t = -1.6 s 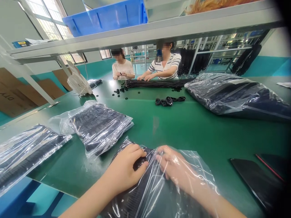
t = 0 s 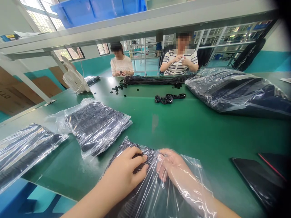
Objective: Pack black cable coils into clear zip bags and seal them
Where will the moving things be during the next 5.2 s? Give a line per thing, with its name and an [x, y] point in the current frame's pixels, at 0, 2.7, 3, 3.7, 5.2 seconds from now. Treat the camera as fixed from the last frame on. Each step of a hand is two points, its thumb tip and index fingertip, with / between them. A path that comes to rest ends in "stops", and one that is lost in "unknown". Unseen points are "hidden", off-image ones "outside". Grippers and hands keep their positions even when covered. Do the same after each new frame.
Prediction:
clear zip bag of black cable coils: [152, 187] [151, 160] [152, 182] [150, 199] [147, 188]
left hand: [145, 165]/[148, 162] [142, 163]/[145, 154] [143, 149]/[147, 145] [163, 148]/[158, 149] [134, 163]/[137, 154]

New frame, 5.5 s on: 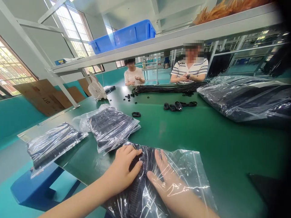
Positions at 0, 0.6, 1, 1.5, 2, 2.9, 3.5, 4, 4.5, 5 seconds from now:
clear zip bag of black cable coils: [150, 185] [151, 185] [151, 186] [147, 182] [147, 188] [136, 149] [147, 159] [156, 162] [160, 147] [165, 140]
right hand: [148, 172]/[157, 152] [154, 165]/[155, 152] [153, 169]/[155, 151] [173, 171]/[168, 155] [213, 174]/[206, 166] [275, 73]/[275, 85] [239, 94]/[252, 105] [227, 115]/[239, 125] [243, 107]/[251, 114] [222, 87]/[225, 94]

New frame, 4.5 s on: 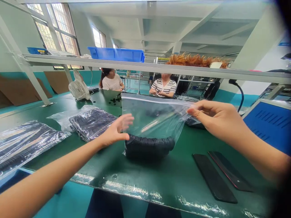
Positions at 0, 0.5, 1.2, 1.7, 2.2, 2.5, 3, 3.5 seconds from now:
clear zip bag of black cable coils: [151, 133] [151, 132] [149, 152] [152, 151] [148, 153] [145, 154] [145, 159] [145, 156]
left hand: [131, 138]/[133, 116] [142, 136]/[139, 129] [142, 144]/[142, 132] [150, 161]/[152, 142] [138, 144]/[129, 135] [140, 149]/[136, 140] [138, 148]/[134, 142] [144, 157]/[147, 150]
right hand: [185, 110]/[189, 114] [181, 102]/[182, 106] [168, 121]/[172, 126] [167, 137]/[174, 138] [158, 150]/[160, 147] [156, 147]/[157, 144] [152, 149]/[156, 145] [149, 162]/[147, 148]

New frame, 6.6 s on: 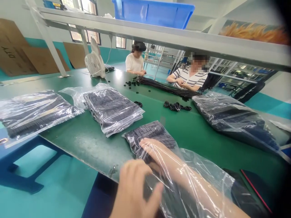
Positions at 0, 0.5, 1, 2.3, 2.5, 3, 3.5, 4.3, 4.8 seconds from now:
clear zip bag of black cable coils: [164, 163] [161, 156] [160, 156] [161, 157] [162, 158] [162, 159] stops
left hand: [149, 173]/[144, 162] [142, 163]/[140, 148] [136, 161]/[141, 150] [139, 163]/[138, 155] [139, 163]/[138, 156] [138, 164]/[138, 155] [140, 164]/[135, 148] [142, 160]/[141, 149] [140, 160]/[141, 151]

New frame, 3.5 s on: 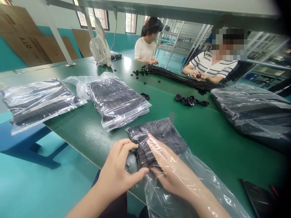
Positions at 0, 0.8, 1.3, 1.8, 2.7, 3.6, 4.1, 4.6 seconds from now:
clear zip bag of black cable coils: [167, 163] [166, 166] [167, 165] [166, 167] [165, 160] [166, 160] [174, 169] [174, 167]
left hand: [141, 165]/[137, 148] [143, 160]/[143, 149] [141, 160]/[143, 150] [145, 161]/[142, 151] [148, 157]/[148, 137] [165, 153]/[154, 119] [171, 155]/[155, 129] [172, 138]/[168, 131]
right hand: [155, 163]/[149, 142] [152, 158]/[145, 142] [147, 162]/[145, 144] [150, 161]/[150, 141] [156, 156]/[151, 141] [183, 156]/[179, 138] [182, 156]/[182, 140] [183, 161]/[185, 141]

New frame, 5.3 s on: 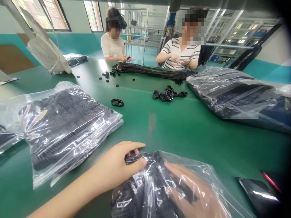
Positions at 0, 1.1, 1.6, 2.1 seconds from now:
clear zip bag of black cable coils: [159, 188] [165, 210] outside outside
left hand: [146, 162]/[146, 153] [147, 189]/[158, 184] [157, 210]/[166, 212] outside
right hand: [169, 187]/[165, 165] [174, 189]/[162, 165] [171, 189]/[160, 165] [174, 195]/[162, 167]

